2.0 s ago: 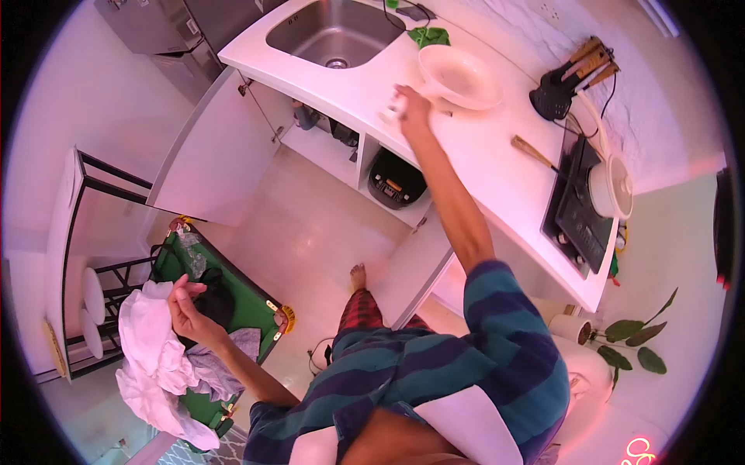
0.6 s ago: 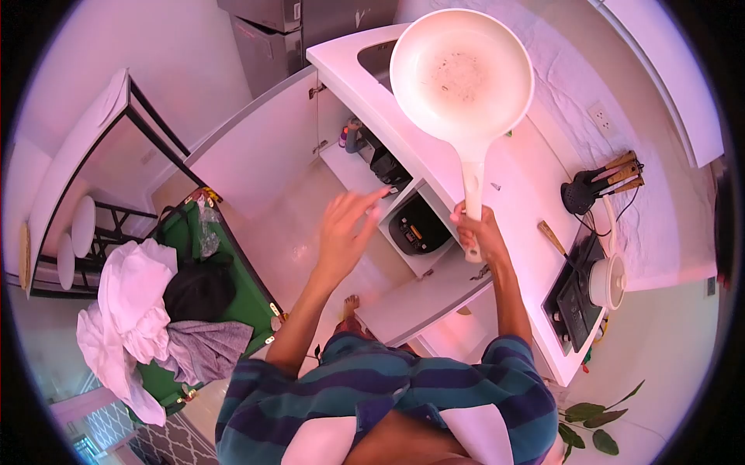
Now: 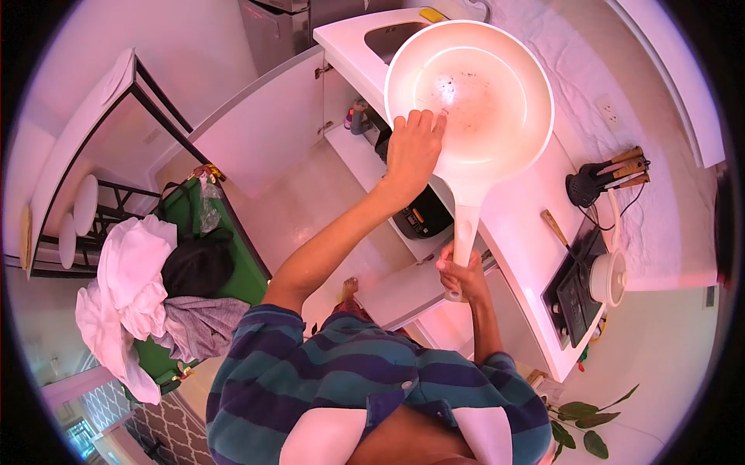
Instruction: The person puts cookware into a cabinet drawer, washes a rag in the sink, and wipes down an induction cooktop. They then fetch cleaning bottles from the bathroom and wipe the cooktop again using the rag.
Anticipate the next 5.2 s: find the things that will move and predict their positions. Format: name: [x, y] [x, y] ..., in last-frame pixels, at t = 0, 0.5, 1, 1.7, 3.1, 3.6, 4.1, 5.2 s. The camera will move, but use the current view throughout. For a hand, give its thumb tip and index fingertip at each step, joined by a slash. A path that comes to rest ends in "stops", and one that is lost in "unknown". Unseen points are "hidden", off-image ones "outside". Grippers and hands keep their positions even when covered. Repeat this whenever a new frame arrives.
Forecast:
white frying pan: [469, 105] [475, 107] [478, 109] [474, 94] [411, 18] [397, 10] [394, 10] outside
green rag: [504, 101] [504, 101] [504, 101] [504, 101] [504, 101] [504, 101] [502, 97] [391, 14]
left hand: [429, 138]/[443, 113] [439, 152]/[450, 122] [441, 155]/[455, 122] [416, 148]/[393, 121] [366, 77]/[362, 77] [358, 50]/[357, 51] [353, 44]/[351, 46] [380, 11]/[380, 19]
right hand: [439, 264]/[444, 262] [439, 262]/[444, 261] [440, 263]/[447, 263] [440, 241]/[446, 243] [415, 40]/[435, 30] [385, 28]/[390, 18] [504, 100]/[510, 98] [426, 14]/[413, 9]

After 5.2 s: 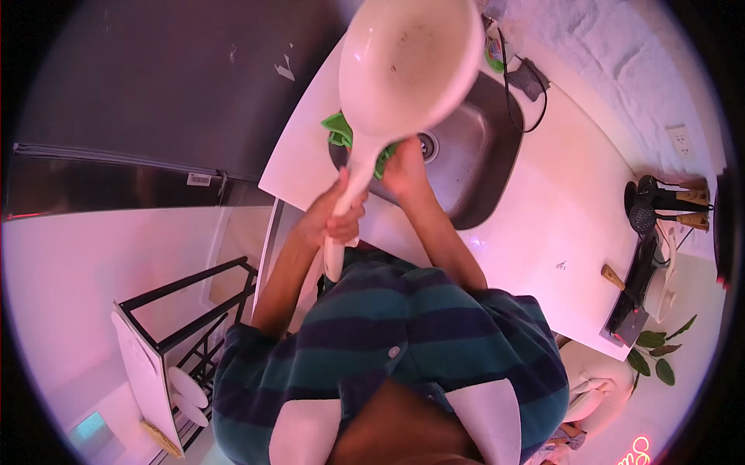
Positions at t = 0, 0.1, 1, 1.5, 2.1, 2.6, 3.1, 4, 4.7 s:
white frying pan: [410, 64] [389, 62] [401, 64] [341, 70] [344, 92] [297, 114] [438, 198] [455, 350] [573, 385]
green rag: [355, 139] [399, 142] [404, 156] [366, 169] [355, 228] [382, 288] [531, 167] [545, 220] [545, 220]
left hand: [337, 168]/[354, 204] [330, 159]/[344, 195] [368, 175]/[371, 200] [378, 204]/[371, 184] [308, 247]/[311, 231] [376, 210]/[370, 207] [414, 324]/[411, 318] [444, 399]/[441, 394] [525, 405]/[538, 389]
right hand: [420, 112]/[384, 101] [420, 129]/[394, 103] [425, 126]/[400, 113] [358, 155]/[354, 156] [348, 242]/[339, 213] [388, 307]/[382, 287] [541, 217]/[518, 191] [581, 287]/[578, 265] [518, 432]/[521, 430]

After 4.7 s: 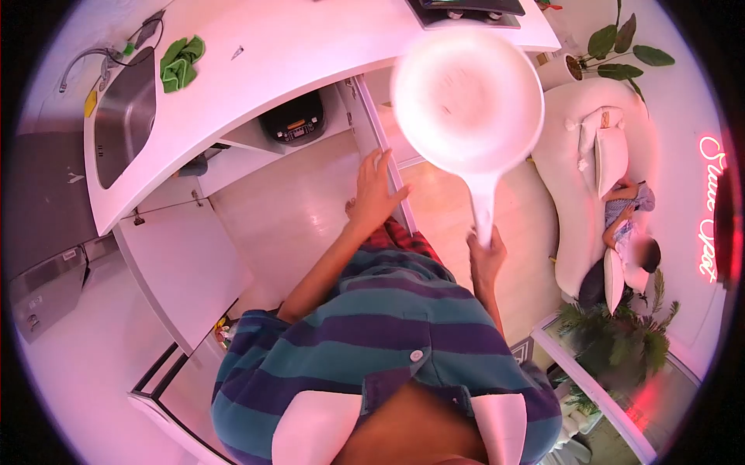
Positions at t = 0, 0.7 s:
white frying pan: [467, 101] [494, 130]
left hand: [410, 188]/[389, 150] [405, 187]/[393, 165]
right hand: [472, 234]/[477, 228] [525, 169]/[527, 170]

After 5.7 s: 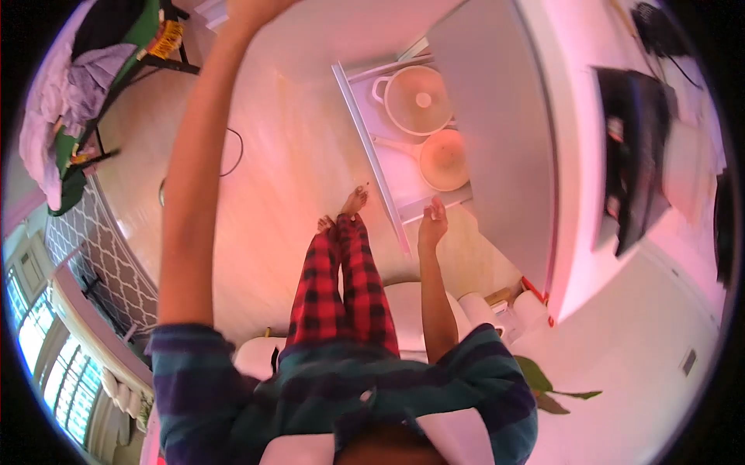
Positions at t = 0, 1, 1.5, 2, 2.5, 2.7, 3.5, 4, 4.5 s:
white cabinet door: [320, 46] [355, 14] [354, 14] [358, 31] [374, 30] [357, 23] outside [377, 33] [357, 44]
left hand: outside outside outside outside [334, 4]/outside outside outside outside [154, 189]/[154, 183]
right hand: [431, 215]/[441, 202] [540, 194]/[557, 180] [651, 85]/[653, 70] [539, 67]/[534, 52] [507, 25]/[495, 12] outside outside outside outside

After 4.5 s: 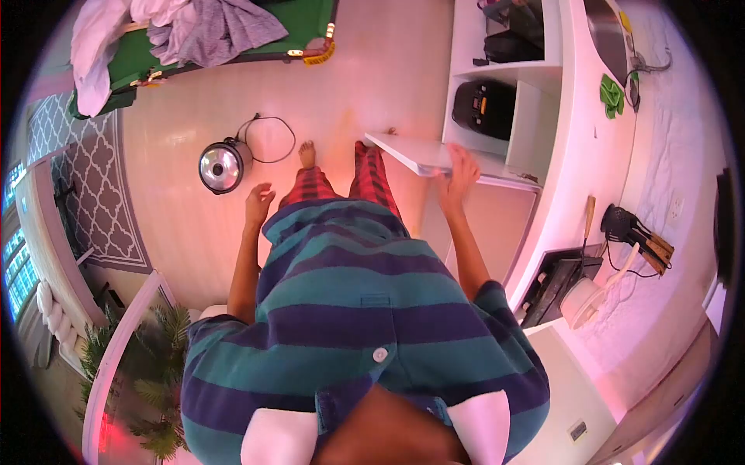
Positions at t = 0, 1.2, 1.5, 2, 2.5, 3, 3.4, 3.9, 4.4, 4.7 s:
white cabinet door: [442, 160] [498, 124] [495, 118] [499, 119] [487, 116] stops
steel and black rice cooker with cord: [225, 165] [225, 165] [225, 165] [225, 165] [225, 165] [225, 165] [226, 166] [213, 164] [234, 52] [257, 23]
steel lid with black knob: [219, 167] [219, 167] [219, 167] [219, 167] [219, 167] [219, 167] [220, 168] [207, 165] [231, 48] [256, 19]
left hand: [273, 191]/[269, 183] [310, 189]/[310, 188] [301, 181]/[301, 179] [298, 224]/[298, 220] [211, 216]/[207, 212] [204, 188]/[208, 191] [209, 183]/[209, 183] [184, 176]/[183, 170] [186, 48]/[189, 37] [216, 7]/outside
right hand: [441, 162]/[448, 149] [528, 96]/[528, 78] [532, 77]/[552, 69] [523, 73]/[556, 72] [313, 157]/[316, 142] [253, 126]/[245, 116] [236, 135]/[235, 135] [249, 140]/[250, 134] [314, 56]/[317, 49] [322, 32]/[329, 32]

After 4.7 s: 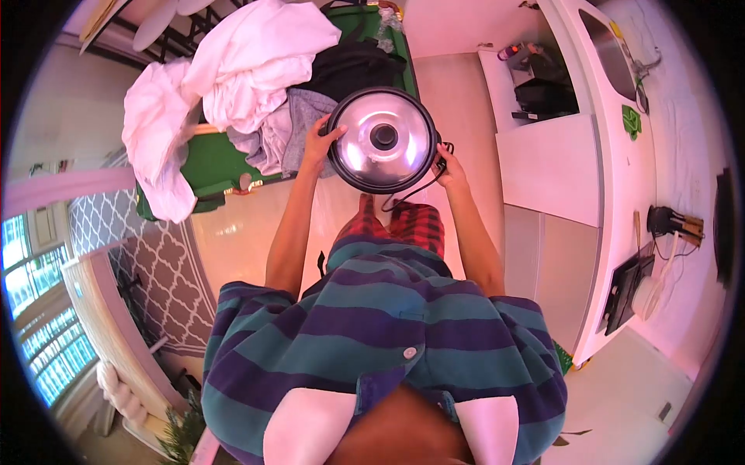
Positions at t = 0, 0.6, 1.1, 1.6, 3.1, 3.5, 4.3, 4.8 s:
steel lid with black knob: [383, 138] [379, 93] [391, 126] [388, 125] stops
left hand: [346, 128]/[333, 116] [362, 94]/[363, 80] [400, 129]/[406, 118] [402, 129]/[409, 115] [347, 229]/[348, 218] [314, 137]/[309, 135] [418, 184]/[422, 187] [413, 164]/[412, 170]
right hand: [438, 146]/[442, 144] [437, 141]/[440, 139] [436, 140]/[439, 138] [439, 144]/[439, 140] [420, 53]/[399, 41] [409, 64]/[401, 58] [432, 164]/[430, 167] [417, 160]/[419, 154]

